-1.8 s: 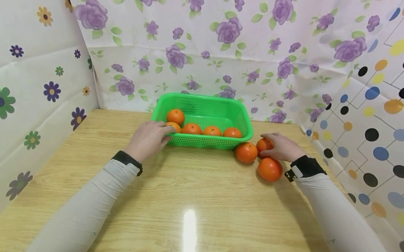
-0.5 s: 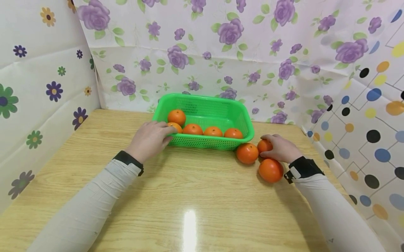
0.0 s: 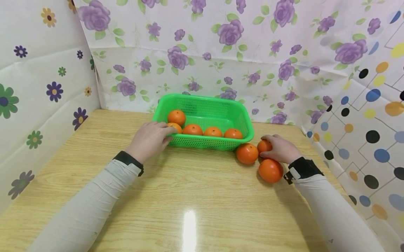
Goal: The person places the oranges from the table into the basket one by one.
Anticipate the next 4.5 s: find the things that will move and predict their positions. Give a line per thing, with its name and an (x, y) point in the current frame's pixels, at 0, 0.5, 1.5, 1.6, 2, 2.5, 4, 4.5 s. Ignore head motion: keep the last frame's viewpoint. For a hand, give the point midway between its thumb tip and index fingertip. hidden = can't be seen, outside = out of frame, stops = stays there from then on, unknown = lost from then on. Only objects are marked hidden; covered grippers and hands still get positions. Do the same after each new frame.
small orange: (265, 147) (265, 146) (267, 138) (266, 137) (263, 132) (255, 127) (217, 117) (210, 113)
right hand: (257, 146) (257, 144) (259, 136) (258, 135) (255, 131) (246, 125) (211, 116) (204, 113)

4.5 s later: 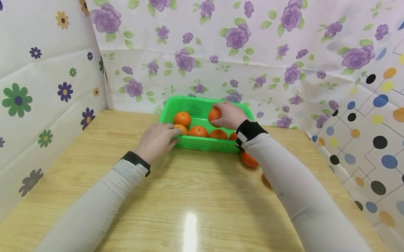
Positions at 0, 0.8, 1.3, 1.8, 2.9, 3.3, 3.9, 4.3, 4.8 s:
small orange: (216, 115) (204, 116) (200, 117) (200, 117) (197, 123) stops
right hand: (210, 115) (199, 115) (194, 114) (193, 114) (190, 120) (190, 119) (191, 118) (194, 116) (203, 114)

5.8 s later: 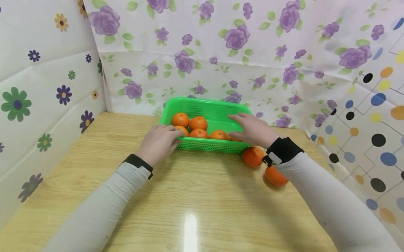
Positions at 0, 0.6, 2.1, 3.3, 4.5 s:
right hand: (226, 126) (241, 136) (262, 154) (264, 164) (265, 167)

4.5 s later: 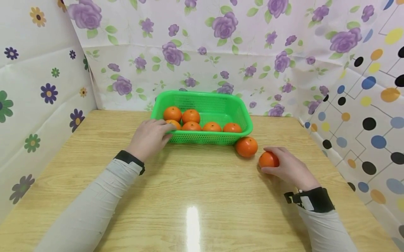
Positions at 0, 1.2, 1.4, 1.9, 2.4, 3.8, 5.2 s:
large orange: (269, 162) (268, 161) (269, 161) (268, 160) (266, 157) (256, 139) (235, 119)
right hand: (258, 158) (258, 158) (258, 157) (257, 156) (256, 154) (246, 136) (226, 119)

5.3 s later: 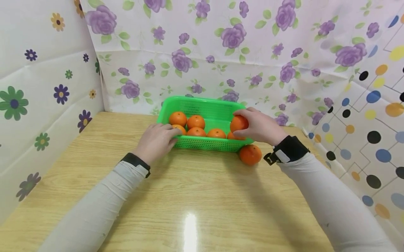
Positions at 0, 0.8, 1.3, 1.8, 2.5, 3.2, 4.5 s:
large orange: (240, 125) (231, 118) (225, 115) (220, 113) (218, 116) (216, 118) (211, 124)
right hand: (231, 124) (224, 118) (220, 115) (215, 113) (213, 113) (210, 115) (208, 120)

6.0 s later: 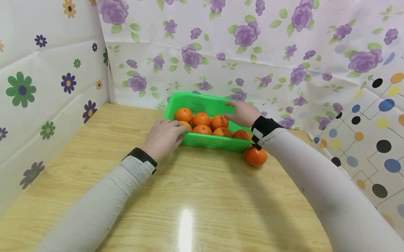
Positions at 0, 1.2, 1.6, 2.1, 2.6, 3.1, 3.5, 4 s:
right hand: (222, 111) (224, 123) (227, 127) (234, 134) (245, 143) (252, 149) (252, 154) (249, 157)

